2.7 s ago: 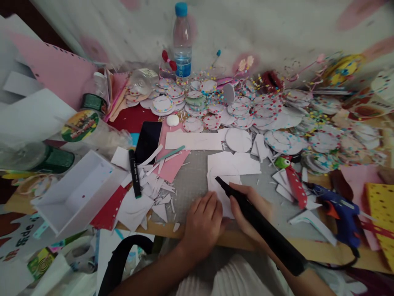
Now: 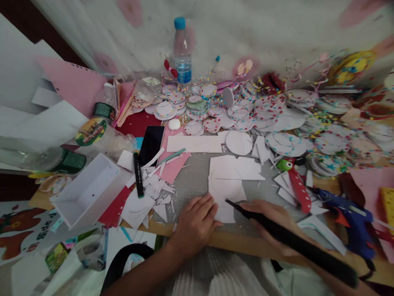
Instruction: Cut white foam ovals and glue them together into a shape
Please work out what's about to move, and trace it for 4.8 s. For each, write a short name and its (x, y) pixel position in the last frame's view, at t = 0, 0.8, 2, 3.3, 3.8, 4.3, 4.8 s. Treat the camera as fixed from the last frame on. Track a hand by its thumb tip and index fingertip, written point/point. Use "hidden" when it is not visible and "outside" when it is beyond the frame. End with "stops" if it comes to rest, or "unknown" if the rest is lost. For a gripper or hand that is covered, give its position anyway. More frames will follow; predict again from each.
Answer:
black utility knife: (286, 237) (267, 188) (251, 188) (256, 199) (246, 220) (246, 220) (238, 209)
white foam sheet with traced circle: (227, 183) (214, 182) (186, 197) (184, 170) (204, 173) (208, 174) (210, 176)
left hand: (221, 222)/(220, 208) (200, 196)/(195, 184) (178, 196)/(171, 181) (185, 187)/(178, 174) (202, 189)/(201, 176) (205, 187)/(206, 175) (205, 188)/(204, 188)
right hand: (256, 218)/(242, 209) (243, 171)/(244, 162) (247, 190)/(242, 195) (251, 193)/(247, 181) (234, 212)/(226, 195) (236, 213)/(228, 199) (237, 215)/(229, 198)

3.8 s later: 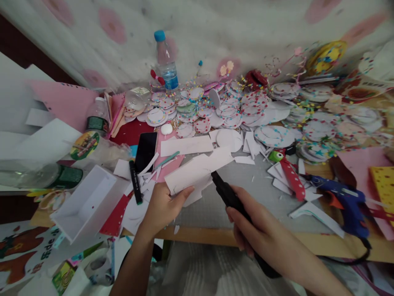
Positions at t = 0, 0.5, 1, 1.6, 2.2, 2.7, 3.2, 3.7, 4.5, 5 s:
black utility knife: (239, 214) (239, 214) (232, 204) (227, 201) (250, 191) (245, 180) (249, 193) stops
white foam sheet with traced circle: (196, 173) (200, 174) (203, 175) (203, 174) (183, 176) (164, 177) (159, 185) (186, 198) (139, 188) (122, 200)
left hand: (195, 188)/(194, 176) (197, 186)/(199, 175) (198, 188)/(198, 187) (198, 186)/(199, 185) unknown
right hand: (227, 207)/(220, 191) (229, 208)/(222, 195) (231, 210)/(224, 195) (228, 212)/(222, 192) (243, 195)/(246, 182) (242, 185)/(245, 176) (224, 199)/(220, 197) (204, 215)/(213, 234) (252, 179)/(253, 164) (183, 234)/(175, 211)

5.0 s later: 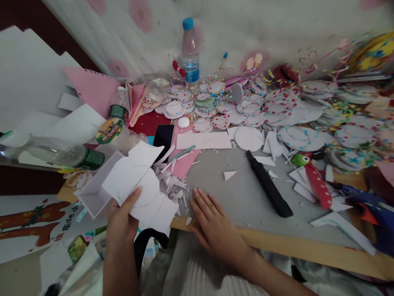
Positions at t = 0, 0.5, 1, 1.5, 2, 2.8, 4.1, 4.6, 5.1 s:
white foam sheet with traced circle: (140, 184) (150, 178) (216, 195) (241, 185) (236, 186) (245, 197) (230, 193) (223, 185) (229, 182)
small triangular white foam scrap: (230, 174) (196, 183) (193, 185) (189, 188) (189, 188) (189, 188) (189, 188) (189, 188) hidden
left hand: (140, 186)/(131, 178) (151, 180)/(145, 173) (210, 187)/(209, 185) (238, 210)/(237, 206) (242, 219)/(246, 212) (178, 175)/(175, 168) unknown
right hand: (195, 225)/(188, 201) (205, 204)/(201, 183) (230, 202)/(231, 216) (246, 192)/(256, 215) (244, 191)/(258, 212) (258, 213)/(260, 233) (228, 191)/(222, 191) (231, 188)/(224, 183) (237, 187)/(230, 178)

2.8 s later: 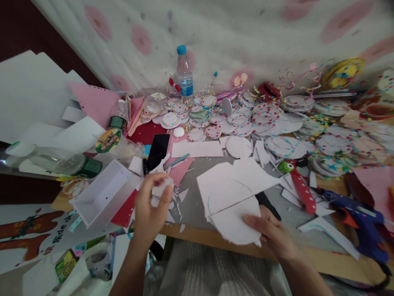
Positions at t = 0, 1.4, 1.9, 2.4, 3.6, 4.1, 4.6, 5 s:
black utility knife: (264, 200) (264, 200) (264, 200) (264, 200) (258, 202) (259, 213) (261, 213) (258, 211)
white foam sheet with traced circle: (233, 202) (220, 199) (215, 192) (220, 189) (198, 190) (219, 188) (225, 188) (228, 189)
right hand: (243, 217)/(247, 237) (218, 197)/(214, 197) (221, 194)/(216, 189) (225, 193)/(220, 185) (248, 196)/(246, 197) (247, 217)/(244, 198) (252, 221)/(244, 202) (251, 222)/(244, 215)

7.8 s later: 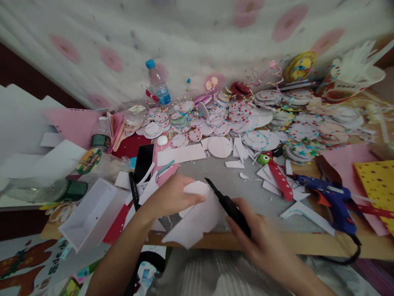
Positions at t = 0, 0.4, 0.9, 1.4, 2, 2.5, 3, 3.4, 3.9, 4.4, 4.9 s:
black utility knife: (233, 212) (238, 188) (210, 207) stops
white foam sheet with traced circle: (195, 214) (188, 205) (197, 220) (199, 223) (193, 197) (191, 219) (196, 227) (174, 239) (177, 265) (176, 258) (172, 254)
left hand: (202, 196)/(193, 201) (175, 188)/(181, 187) (180, 197)/(186, 201) (183, 198)/(185, 206) (165, 204)/(179, 198) (172, 229)/(176, 223) (175, 236)/(183, 229) (155, 250)/(164, 245) (160, 270)/(170, 267) (157, 259)/(170, 255) (148, 234)/(164, 222)
right hand: (233, 216)/(229, 211) (236, 190)/(241, 183) (205, 204)/(204, 197) (202, 210)/(204, 200) (207, 204)/(206, 192) (207, 199)/(218, 216) (206, 207)/(211, 224) (202, 195)/(198, 189) (178, 223)/(190, 237) (180, 201)/(191, 215) (174, 228)/(174, 226)

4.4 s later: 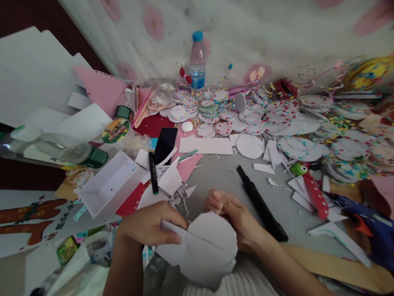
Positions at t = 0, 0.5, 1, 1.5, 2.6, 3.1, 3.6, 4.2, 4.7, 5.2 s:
black utility knife: (262, 205) (262, 205) (265, 199) (315, 211) (375, 227) (386, 232) (325, 218) (282, 214) (275, 209) (277, 217)
white foam sheet with traced circle: (206, 248) (197, 242) (216, 209) (229, 194) (264, 196) (233, 194) (223, 191) stops
left hand: (185, 244)/(194, 242) (175, 217)/(187, 207) (210, 196)/(211, 180) (238, 209)/(219, 172) (268, 217)/(273, 211) (222, 206)/(237, 208) (248, 211)/(221, 176) (230, 219)/(231, 188) (234, 216)/(229, 185) (234, 213)/(229, 182)
right hand: (217, 191)/(223, 208) (200, 216)/(199, 214) (249, 198)/(252, 186) (318, 203)/(311, 187) (340, 203)/(360, 192) (357, 209)/(368, 186) (290, 196)/(288, 181) (253, 196)/(252, 190) (249, 195)/(243, 187) (251, 199)/(244, 193)

